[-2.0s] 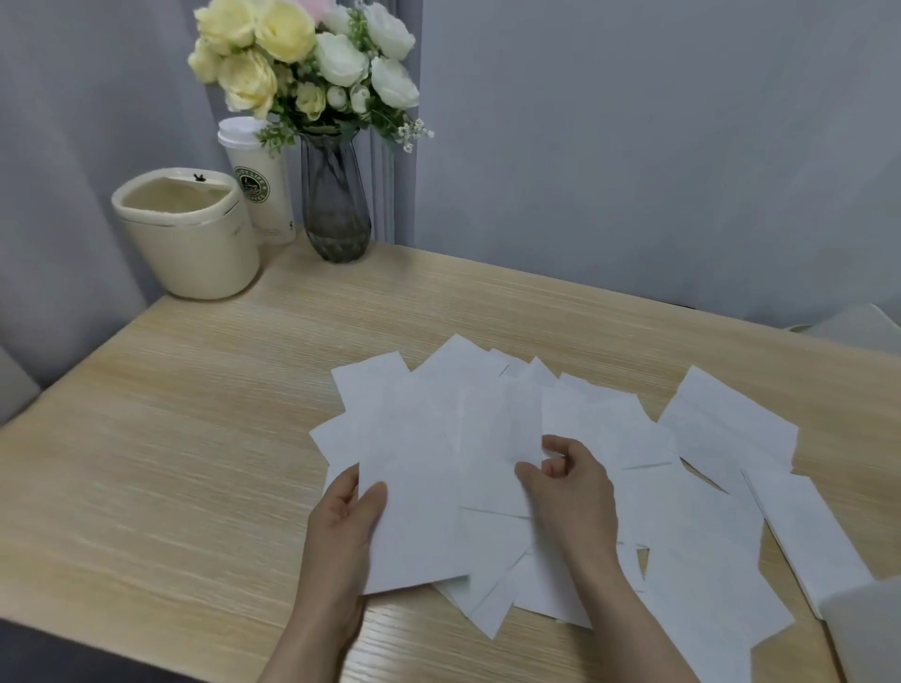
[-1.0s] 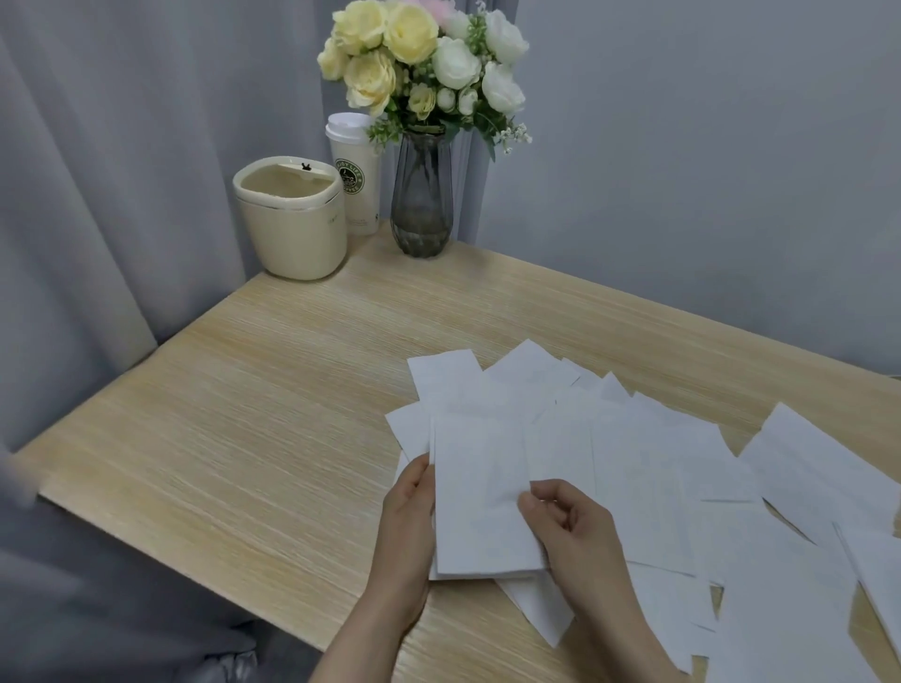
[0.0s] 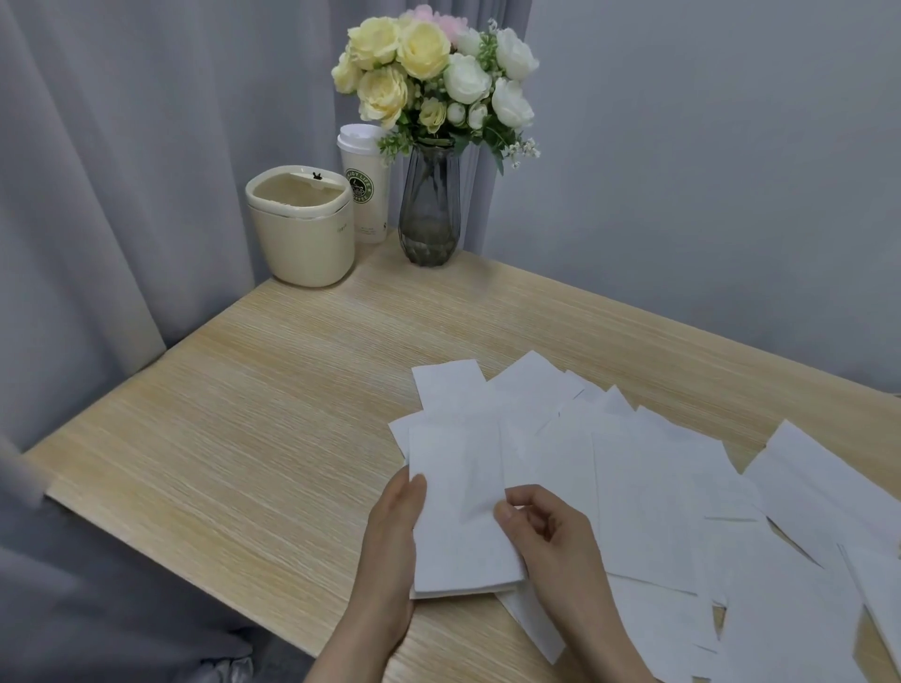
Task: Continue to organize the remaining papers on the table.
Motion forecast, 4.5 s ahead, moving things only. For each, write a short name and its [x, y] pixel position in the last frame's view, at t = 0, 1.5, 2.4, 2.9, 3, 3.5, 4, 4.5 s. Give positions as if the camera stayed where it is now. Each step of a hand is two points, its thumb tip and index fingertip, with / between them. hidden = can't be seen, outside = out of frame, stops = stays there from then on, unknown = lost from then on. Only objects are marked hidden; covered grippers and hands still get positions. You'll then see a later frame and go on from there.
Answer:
stack of white papers: [463, 507] [470, 514] [490, 521] [491, 517] [491, 517] [493, 524] [485, 497] [543, 493]
white paper sheet: [645, 510] [578, 499] [490, 516] [490, 515] [490, 514] hidden hidden hidden
left hand: [423, 479]/[442, 460] [436, 489]/[448, 467] [438, 472]/[462, 467] [450, 478]/[469, 467] [451, 479]/[471, 468] [461, 491]/[473, 466] [459, 470]/[445, 445] [479, 469]/[440, 435]
right hand: [497, 508]/[490, 517] [610, 491]/[602, 503] [530, 501]/[517, 512] [532, 502]/[519, 509] [532, 504]/[519, 511] [509, 511]/[538, 452] [515, 527]/[557, 466] [599, 542]/[581, 509]

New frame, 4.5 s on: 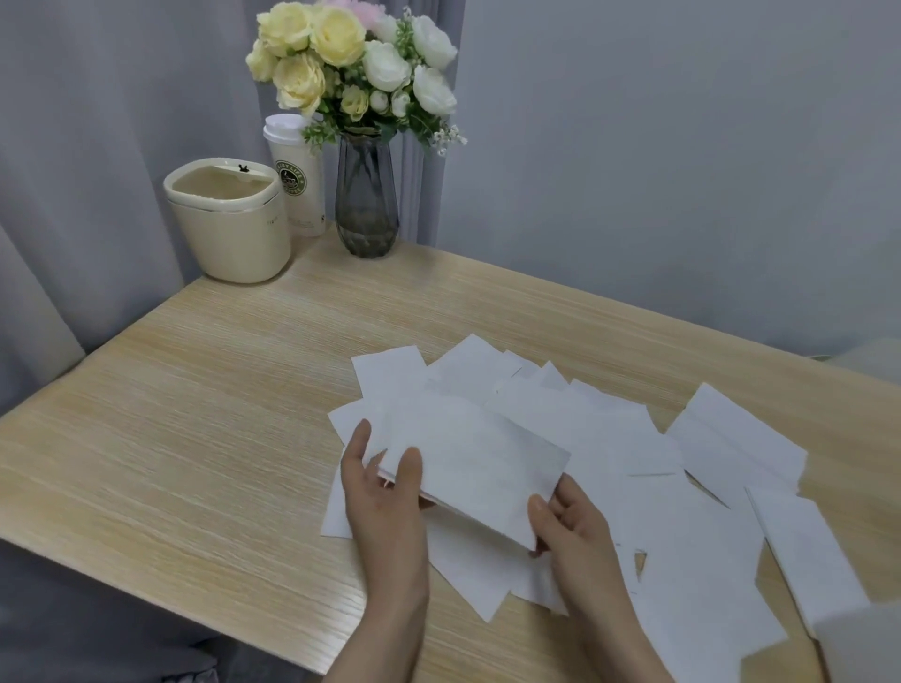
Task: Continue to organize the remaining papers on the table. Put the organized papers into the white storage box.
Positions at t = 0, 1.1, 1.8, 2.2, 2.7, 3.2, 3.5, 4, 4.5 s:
stack of white papers: [473, 465] [606, 499] outside outside outside outside outside outside outside
left hand: [411, 447]/[369, 417] [538, 488]/[525, 435] [876, 637]/[861, 561] outside outside outside outside outside outside
right hand: [528, 505]/[510, 476] [667, 531]/[671, 489] outside outside outside outside outside outside outside

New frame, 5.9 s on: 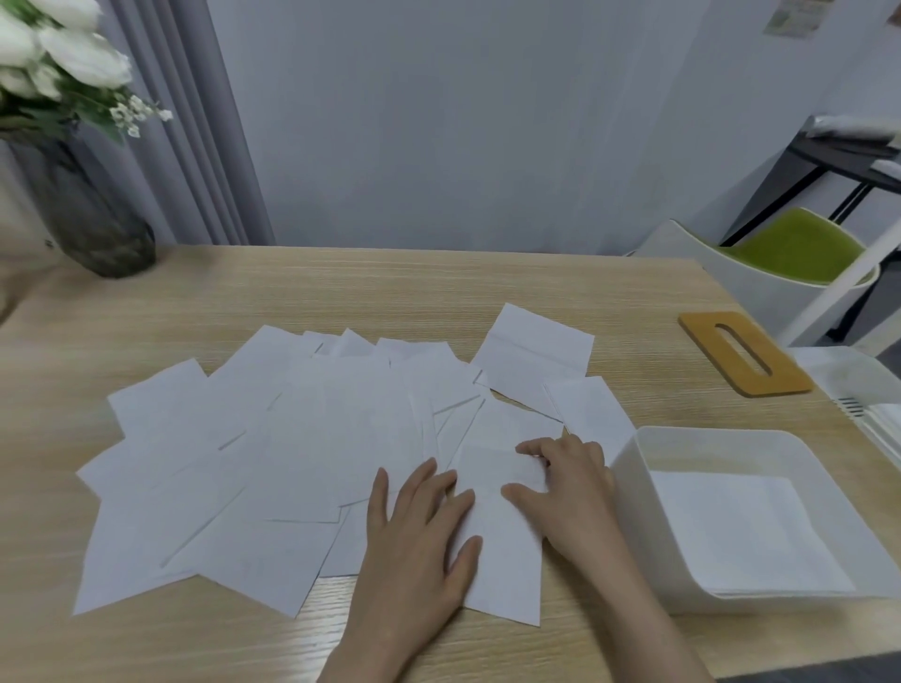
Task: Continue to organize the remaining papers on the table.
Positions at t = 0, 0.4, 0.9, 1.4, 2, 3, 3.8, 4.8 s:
white paper sheets: [497, 535] [501, 535] [502, 525] [483, 517] [380, 498] [297, 492] stops
white paper sheet: hidden hidden hidden hidden hidden [392, 438] [393, 440] [289, 477]
left hand: [474, 538]/[473, 506] [475, 538]/[473, 508] [469, 523]/[470, 484] [443, 490]/[445, 473] [342, 469]/[356, 480] [256, 487]/[270, 467] [262, 488]/[274, 469] [247, 472]/[266, 466]
right hand: [504, 479]/[513, 443] [520, 495]/[514, 474] [530, 490]/[517, 492] [511, 474]/[496, 476] [412, 489]/[408, 482] [393, 450]/[409, 419] [420, 442]/[412, 443] [323, 470]/[317, 482]

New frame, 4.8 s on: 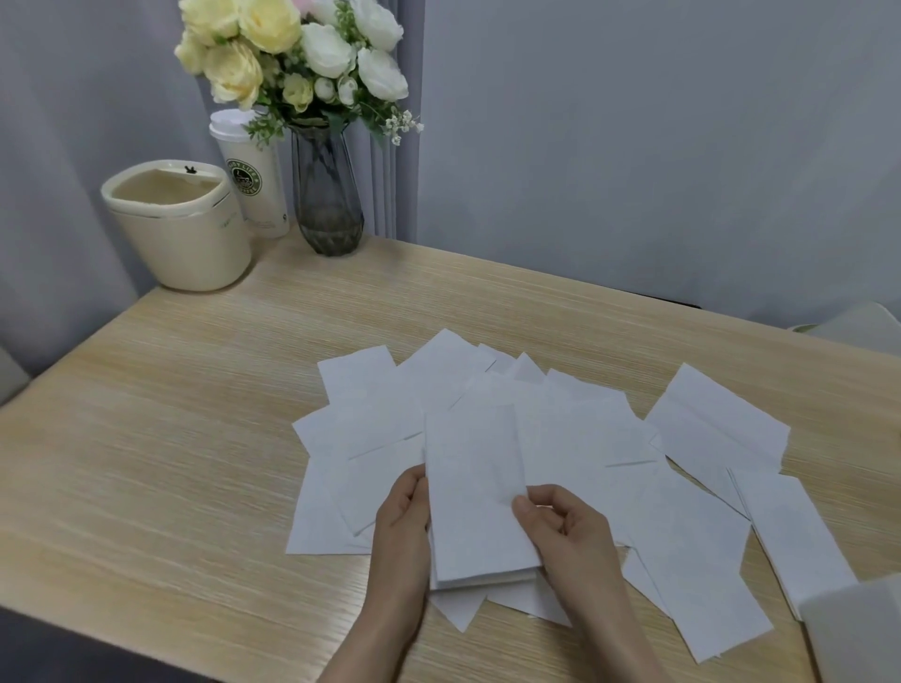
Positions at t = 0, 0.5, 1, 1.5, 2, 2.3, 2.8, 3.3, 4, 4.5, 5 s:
white paper sheets: [480, 503] [478, 503] [474, 505] [473, 504] [427, 495] [428, 496] [430, 493] [496, 502] [504, 507] stops
white paper sheet: hidden hidden [556, 458] [556, 458] [556, 458] [511, 475] [514, 484] [584, 503] [630, 478] [547, 506] [515, 505]
left hand: [436, 473]/[458, 474] [432, 479]/[453, 474] [435, 481]/[451, 472] [449, 495]/[449, 474] [402, 489]/[406, 465] [401, 489]/[405, 466] [404, 491]/[409, 466] [459, 486]/[478, 471] [468, 489]/[483, 472] [457, 485]/[481, 471] [459, 477]/[484, 474]
right hand: [512, 497]/[505, 507] [511, 503]/[503, 511] [508, 522]/[506, 516] [520, 521]/[518, 518] [540, 502]/[543, 482] [516, 499]/[524, 477] [539, 504]/[541, 514] [589, 521]/[590, 533] [659, 487]/[652, 492] [577, 522]/[572, 523] [550, 516]/[548, 523]

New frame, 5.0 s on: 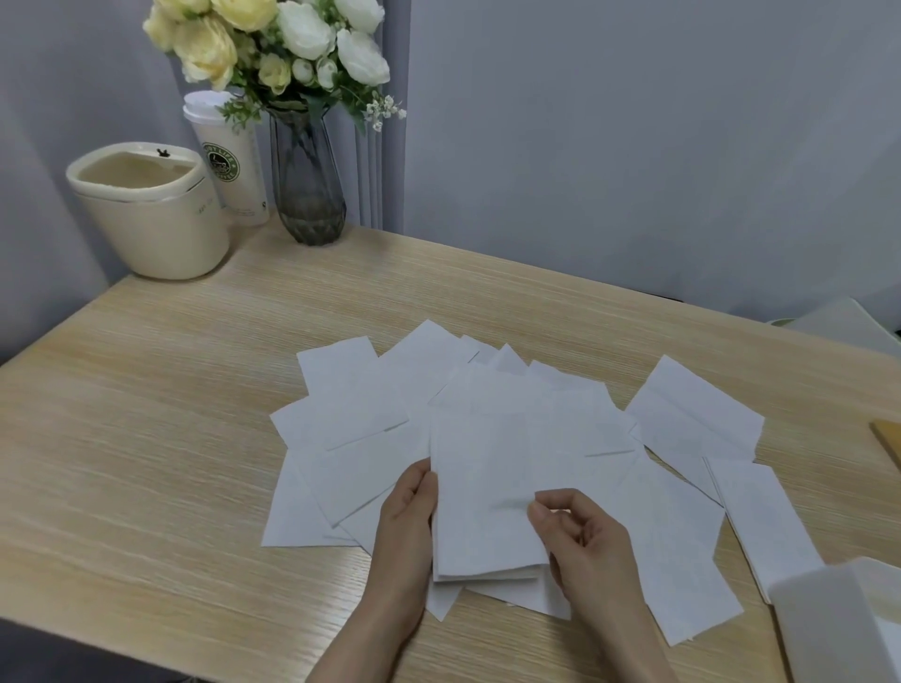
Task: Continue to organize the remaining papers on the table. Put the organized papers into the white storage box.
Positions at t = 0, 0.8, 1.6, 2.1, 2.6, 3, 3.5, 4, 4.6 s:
white paper sheets: [484, 499] [483, 497] [482, 498] [498, 516] [513, 465] [574, 489] [745, 536] outside outside
left hand: [439, 468]/[464, 464] [442, 466]/[462, 462] [428, 460]/[462, 457] [454, 466]/[446, 435] [445, 455]/[447, 423] [505, 486]/[516, 439] [655, 519]/[668, 488] [888, 608]/outside outside
right hand: [529, 505]/[527, 513] [526, 510]/[524, 517] [512, 518]/[505, 500] [544, 524]/[514, 507] [550, 534]/[569, 464] [629, 527]/[624, 494] [817, 569]/[819, 556] outside outside

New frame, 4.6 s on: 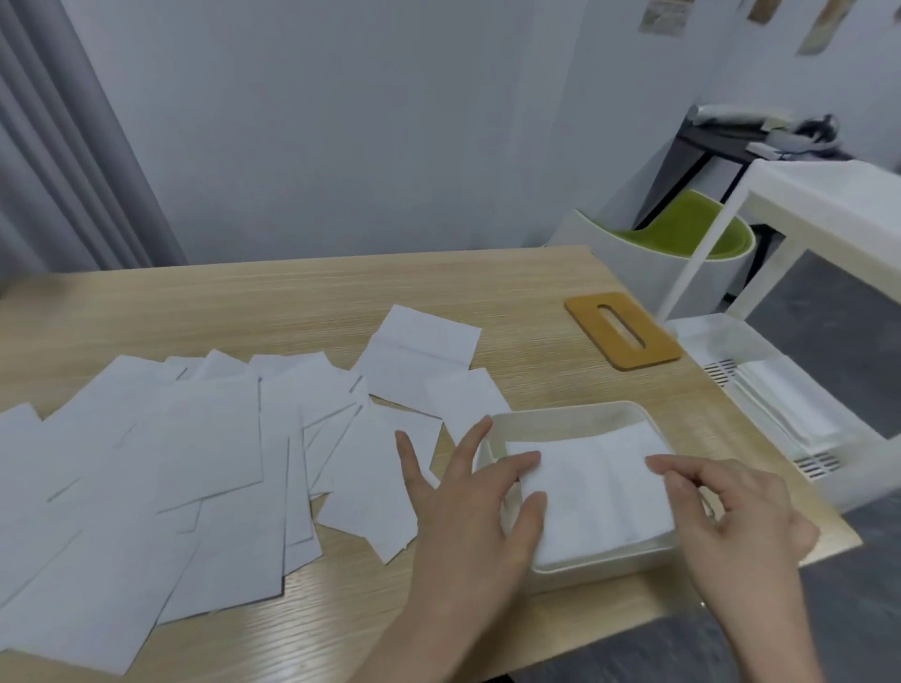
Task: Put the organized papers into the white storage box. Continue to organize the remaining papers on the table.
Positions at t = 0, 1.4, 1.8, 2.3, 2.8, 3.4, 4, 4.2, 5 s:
white paper sheets: [591, 496] [588, 503] [581, 507] [588, 503] [565, 503] stops
white paper sheet: [211, 441] [211, 441] [211, 441] [211, 441] [211, 441] [211, 441] [211, 441] [212, 439] [276, 456]
left hand: [545, 485]/[548, 454] [577, 519]/[558, 524] [572, 517]/[533, 539] [564, 523]/[564, 516] [468, 524]/[489, 487] [301, 548]/[327, 514] [302, 555]/[316, 512] [264, 529]/[282, 500] [305, 563]/[314, 521]
right hand: [664, 478]/[640, 468] [655, 514]/[582, 490] [612, 497]/[593, 525] [619, 496]/[592, 509] [554, 499]/[528, 488] [379, 510]/[375, 489] [364, 557]/[354, 531] [346, 538]/[348, 525] [336, 505]/[332, 518]

